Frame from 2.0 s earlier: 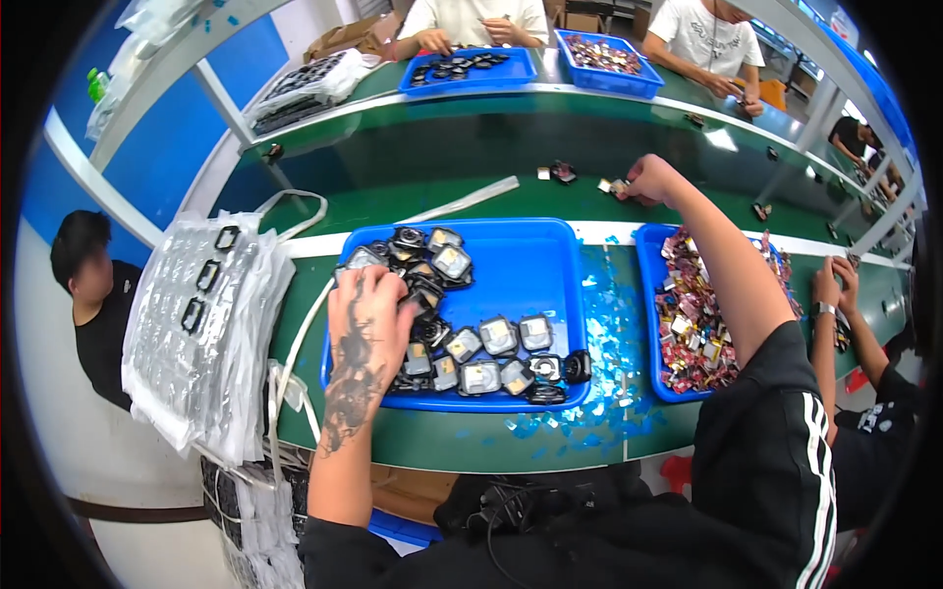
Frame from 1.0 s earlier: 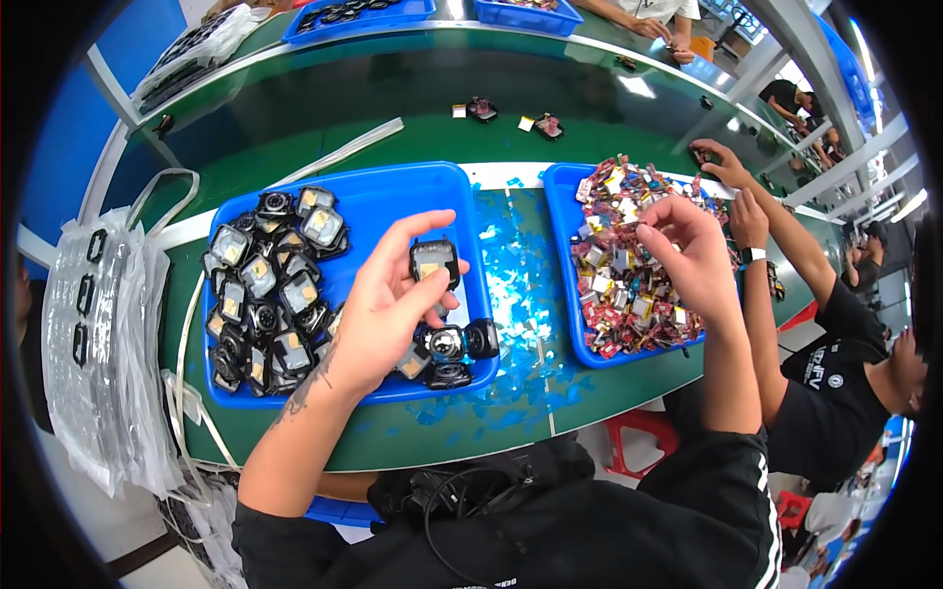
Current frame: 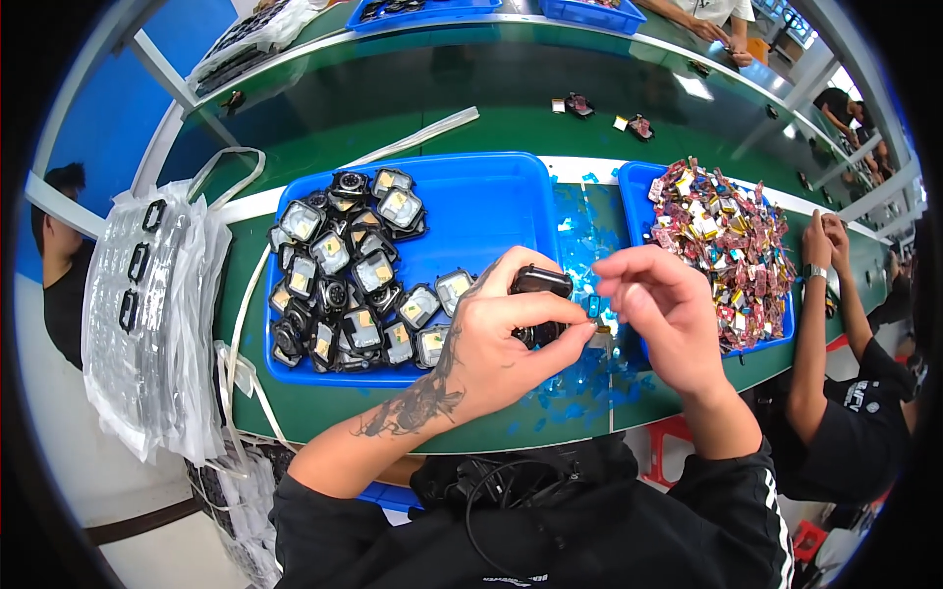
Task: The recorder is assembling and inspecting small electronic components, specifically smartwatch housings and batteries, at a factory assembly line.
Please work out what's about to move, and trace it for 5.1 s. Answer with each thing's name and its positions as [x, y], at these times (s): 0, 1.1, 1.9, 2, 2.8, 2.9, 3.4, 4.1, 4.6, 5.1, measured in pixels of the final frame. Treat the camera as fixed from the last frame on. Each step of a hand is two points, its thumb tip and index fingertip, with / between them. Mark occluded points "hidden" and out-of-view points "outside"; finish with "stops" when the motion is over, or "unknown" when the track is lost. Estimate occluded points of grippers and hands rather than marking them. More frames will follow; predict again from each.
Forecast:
black smartwatch housing: [541, 283] [566, 285] [571, 302] [570, 304] [577, 284] [583, 284] [593, 281] [596, 282] [597, 294] [589, 291]
red circuit board with battery: [603, 324] [608, 322] [594, 331] [593, 331] [584, 322] [588, 322] [594, 315] [594, 313] [602, 328] [596, 327]
left hand: [579, 336]/[581, 321] [581, 309]/[584, 285] [569, 305]/[576, 280] [570, 308]/[577, 282] [570, 313]/[585, 261] [572, 315]/[586, 261] [571, 312]/[585, 256] [570, 316]/[582, 270] [571, 309]/[582, 260] [569, 327]/[596, 297]
right hand: [612, 287]/[602, 264] [612, 322]/[612, 293] [594, 324]/[599, 308] [594, 320]/[600, 304] [591, 311]/[600, 299] [591, 309]/[600, 299] [594, 307]/[596, 295] [594, 308]/[602, 302] [601, 305]/[633, 282] [608, 335]/[608, 317]

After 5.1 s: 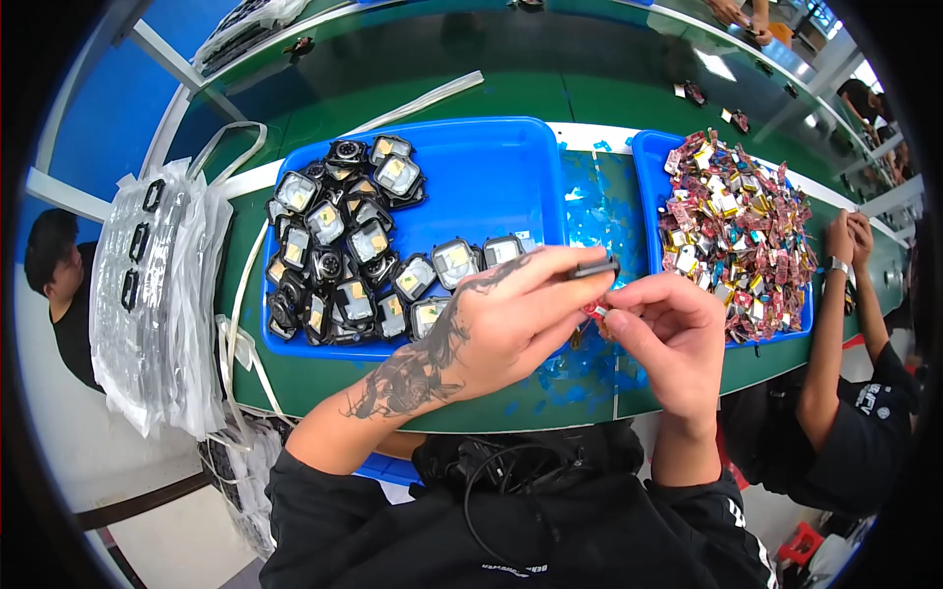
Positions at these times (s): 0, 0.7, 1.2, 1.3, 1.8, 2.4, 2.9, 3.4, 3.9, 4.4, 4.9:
black smartwatch housing: [589, 269] [593, 273] [596, 279] [581, 273] [572, 80] [600, 74] stops
red circuit board with battery: [595, 312] [594, 296] [593, 292] [579, 288] [564, 78] [595, 73] stops
black smartwatch housing: hidden hidden hidden hidden hidden [483, 206] [503, 225] [556, 293] [543, 262] [527, 265] [569, 251]
red circuit board with battery: hidden hidden hidden hidden hidden hidden [729, 168] [584, 263] [597, 309] [594, 279] [580, 297]
left hand: [572, 307]/[602, 276] [577, 313]/[601, 270] [581, 305]/[603, 251] [575, 300]/[593, 238] [457, 260]/[441, 233] [475, 187]/[489, 168] [527, 246]/[543, 207] [567, 306]/[599, 288] [578, 318]/[580, 295] [579, 299]/[580, 282] [565, 282]/[565, 195]
right hand: [614, 318]/[615, 299] [604, 300]/[632, 272] [597, 296]/[624, 243] [594, 296]/[619, 242] [577, 98]/[584, 75] [679, 162]/[679, 146] [730, 163]/[731, 173] [603, 263]/[605, 281] [601, 292]/[601, 306] [613, 282]/[610, 263] [590, 278]/[592, 262]

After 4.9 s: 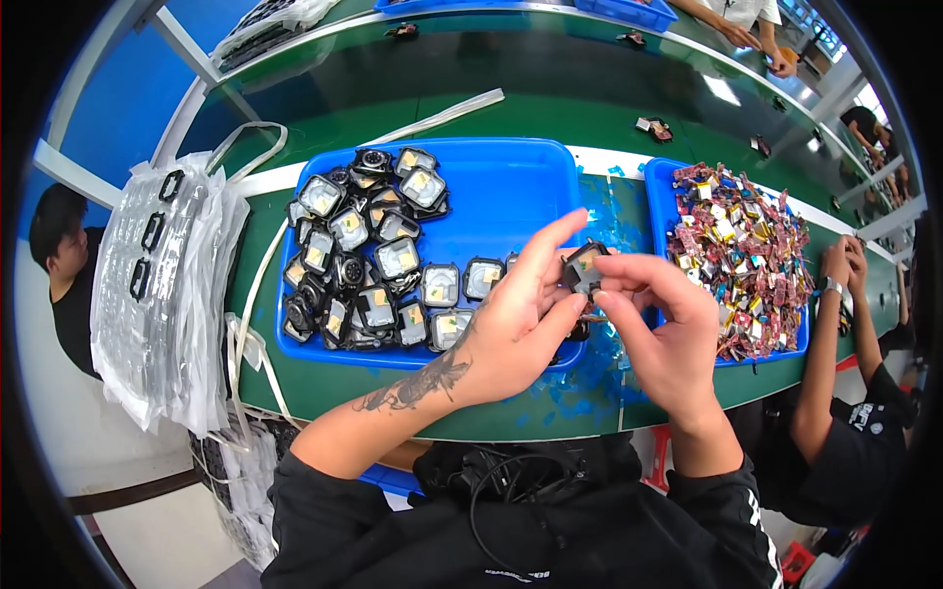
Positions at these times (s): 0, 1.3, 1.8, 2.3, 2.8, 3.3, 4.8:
black smartwatch housing: [585, 269] [588, 255] [587, 272] [582, 299] [601, 286] [602, 290] [645, 119]
red circuit board with battery: [594, 312] [579, 302] [608, 308] [620, 315] [608, 300] [609, 302] [685, 143]
left hand: [580, 298]/[583, 217] [570, 268]/[585, 227] [578, 310]/[611, 277] [587, 331]/[605, 308] [594, 317]/[600, 256] [590, 322]/[601, 259] [541, 201]/[541, 189]
right hand: [604, 295]/[606, 280] [585, 314]/[602, 302] [628, 301]/[623, 286] [634, 316]/[638, 315] [618, 309]/[646, 271] [614, 319]/[639, 276] [688, 191]/[687, 180]

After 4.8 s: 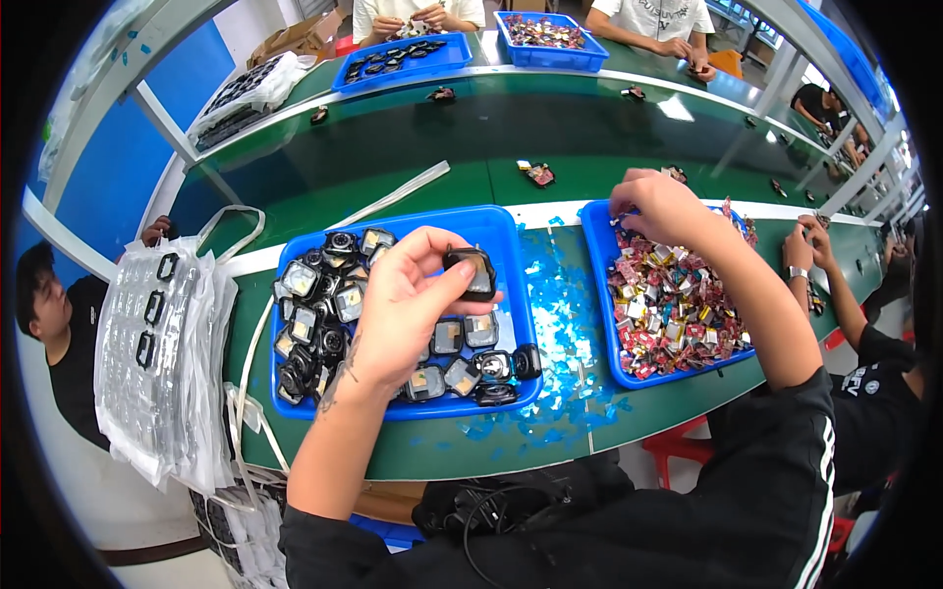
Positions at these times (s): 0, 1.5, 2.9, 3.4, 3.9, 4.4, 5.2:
black smartwatch housing: [470, 274] [518, 329] [525, 341] [536, 365] [503, 318] [528, 317] [547, 314]
red circuit board with battery: hidden [571, 358] [568, 375] [570, 374] [541, 339] [566, 322] [551, 350]
left hand: [474, 266]/[475, 255] [555, 364]/[552, 345] [553, 387]/[552, 367] [543, 380]/[549, 373] [539, 340]/[540, 332] [519, 332]/[531, 278] [539, 349]/[549, 294]
right hand: [627, 224]/[625, 214] [555, 333]/[556, 319] [572, 355]/[569, 372] [573, 331]/[576, 332] [592, 311]/[585, 302] [586, 331]/[586, 313] [552, 336]/[555, 325]

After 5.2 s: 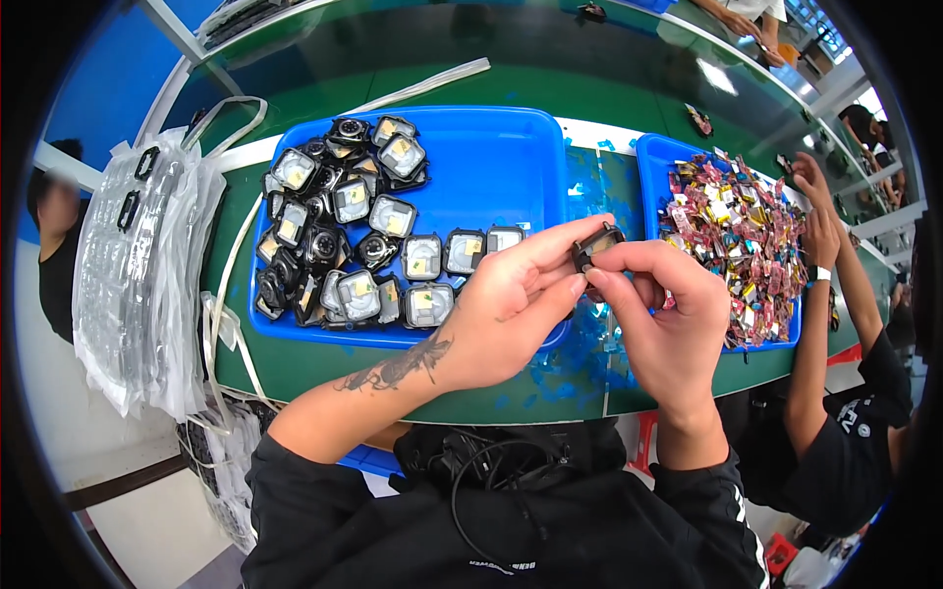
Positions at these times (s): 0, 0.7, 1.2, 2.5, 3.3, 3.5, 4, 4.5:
black smartwatch housing: [597, 247] [598, 250] [629, 267] [616, 275] [589, 259] [585, 236] [561, 207] [582, 94]
red circuit board with battery: [595, 293] [597, 289] [625, 300] [637, 285] [594, 269] [583, 251] [554, 220] [576, 94]
left hand: [581, 289]/[601, 224] [580, 289]/[596, 227] [583, 296]/[599, 233] [588, 308]/[599, 285] [583, 290]/[576, 223] [573, 277]/[573, 198] [576, 299]/[606, 275] [562, 294]/[574, 285]
right hand: [598, 276]/[606, 264] [600, 275]/[603, 263] [606, 281]/[635, 290] [609, 297]/[629, 271] [596, 283]/[612, 238] [607, 245]/[609, 204] [586, 202]/[584, 174] [582, 107]/[604, 98]

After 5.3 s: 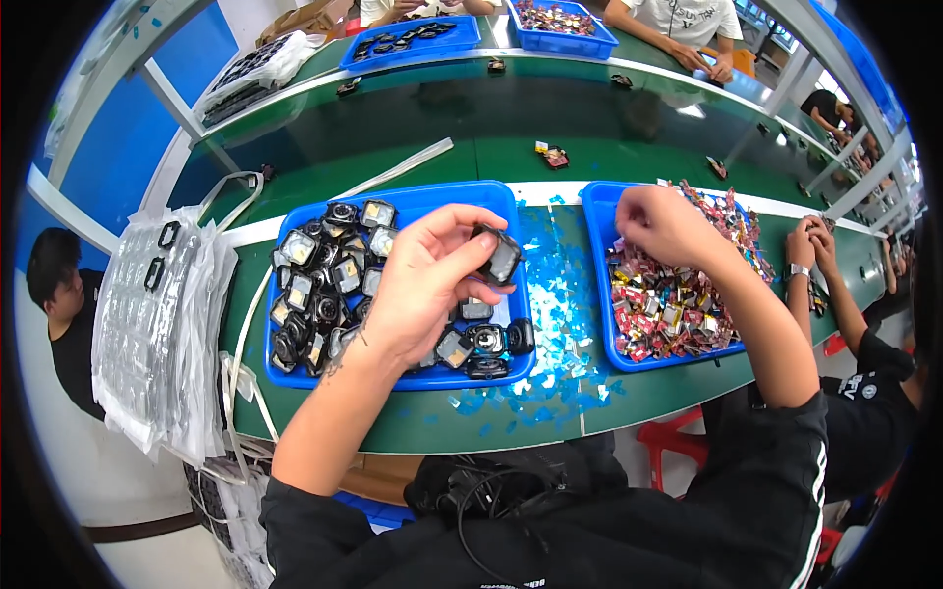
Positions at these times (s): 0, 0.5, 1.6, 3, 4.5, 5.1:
black smartwatch housing: [495, 255] [485, 266] [521, 294] [543, 291] [538, 304] [538, 312]
red circuit board with battery: hidden [684, 244] [560, 325] [556, 330] [558, 337] [554, 323]
left hand: [490, 236]/[497, 222] [491, 267]/[492, 232] [547, 337]/[542, 329] [533, 324]/[547, 272] [536, 341]/[553, 314] [546, 340]/[547, 304]
right hand: [628, 223]/[632, 221] [688, 246]/[684, 228] [562, 325]/[571, 314] [551, 316]/[554, 302] [572, 334]/[571, 326] [565, 328]/[584, 299]

